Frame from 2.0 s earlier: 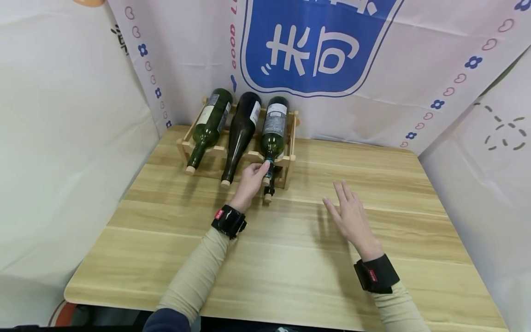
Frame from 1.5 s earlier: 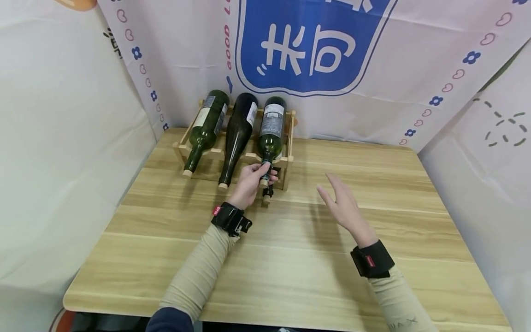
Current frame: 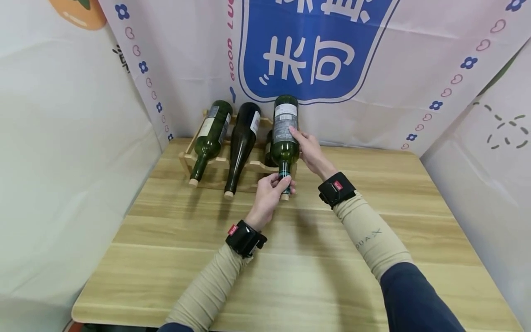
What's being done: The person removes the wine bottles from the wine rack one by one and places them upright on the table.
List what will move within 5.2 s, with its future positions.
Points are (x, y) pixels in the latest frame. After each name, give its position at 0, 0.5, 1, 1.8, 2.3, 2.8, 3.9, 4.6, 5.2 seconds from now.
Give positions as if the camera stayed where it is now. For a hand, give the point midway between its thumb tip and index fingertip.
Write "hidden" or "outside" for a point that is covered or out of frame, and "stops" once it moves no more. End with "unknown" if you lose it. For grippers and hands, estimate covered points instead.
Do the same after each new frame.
green wine bottle with teal-banded neck: (285, 139) (297, 139) (308, 142) (323, 147) (331, 149) (337, 151) (348, 155) (356, 158) (359, 159)
left hand: (283, 176) (298, 179) (310, 184) (326, 189) (334, 192) (341, 195) (350, 200) (357, 203) (361, 203)
right hand: (282, 131) (294, 130) (303, 133) (319, 138) (327, 140) (334, 142) (346, 146) (352, 149) (356, 149)

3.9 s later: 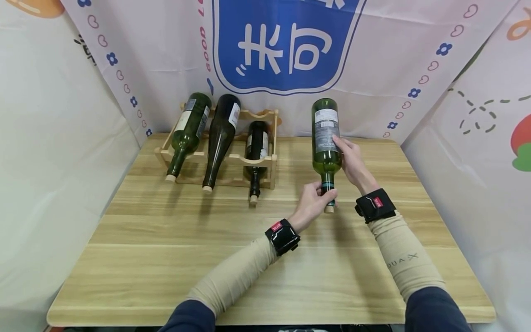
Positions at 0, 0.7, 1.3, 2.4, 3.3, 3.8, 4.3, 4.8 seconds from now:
green wine bottle with teal-banded neck: (326, 147) (334, 149) (337, 150) (346, 152) (344, 156) (346, 152) (355, 147) (362, 141)
left hand: (329, 191) (336, 194) (339, 194) (348, 196) (347, 192) (348, 180) (328, 161) (343, 156)
right hand: (325, 137) (331, 140) (335, 140) (343, 142) (349, 153) (341, 167) (346, 149) (356, 130)

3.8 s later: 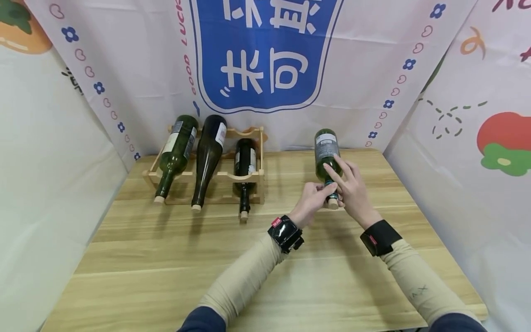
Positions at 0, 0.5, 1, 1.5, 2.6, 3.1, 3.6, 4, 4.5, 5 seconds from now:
green wine bottle with teal-banded neck: (328, 161) (335, 156) (341, 150) (342, 156) (355, 159) (358, 160) (360, 163) (361, 164) (364, 165) (364, 167)
left hand: (332, 188) (312, 170) (326, 165) (334, 172) (349, 177) (353, 179) (356, 180) stops
right hand: (324, 176) (327, 158) (334, 140) (336, 127) (348, 130) (351, 132) (354, 134) (356, 134) (361, 136) (363, 141)

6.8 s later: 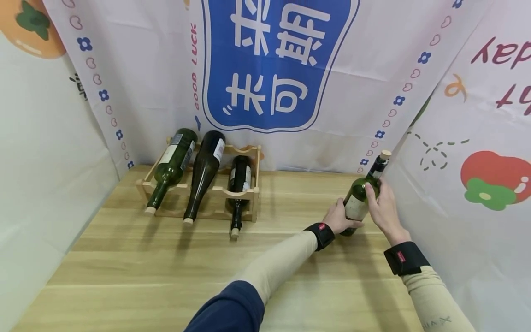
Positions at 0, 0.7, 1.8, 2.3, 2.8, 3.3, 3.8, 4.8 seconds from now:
left hand: (347, 211) (315, 210) (289, 218) (282, 218) (276, 219) (270, 220) (264, 221) (254, 222)
right hand: (365, 180) (363, 212) (313, 217) (301, 217) (292, 217) (284, 217) (274, 217) (267, 217)

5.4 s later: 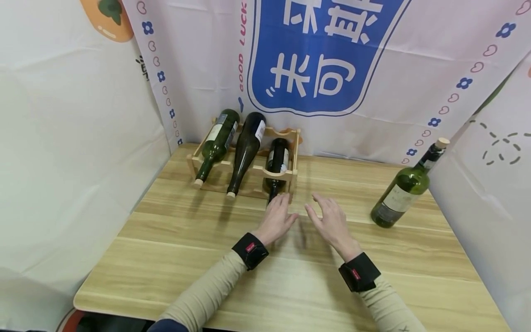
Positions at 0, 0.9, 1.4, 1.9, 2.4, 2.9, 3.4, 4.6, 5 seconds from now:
left hand: (286, 203) (272, 201) (265, 199) (260, 199) (248, 197) (237, 197) (226, 192) (232, 171) (234, 173)
right hand: (302, 201) (297, 200) (295, 200) (293, 201) (293, 201) (293, 202) (294, 202) (289, 199) (286, 198)

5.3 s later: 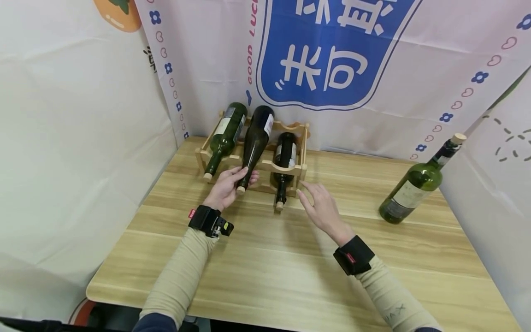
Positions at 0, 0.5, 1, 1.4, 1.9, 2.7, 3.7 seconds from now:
dark tapered wine bottle: (256, 143) (257, 143) (256, 142) (256, 143) (257, 143) (258, 142) (273, 141)
left hand: (243, 168) (244, 168) (243, 168) (243, 168) (244, 169) (247, 170) (265, 169)
right hand: (292, 187) (270, 158) (256, 138) (257, 140) (256, 141) (255, 137) (272, 134)

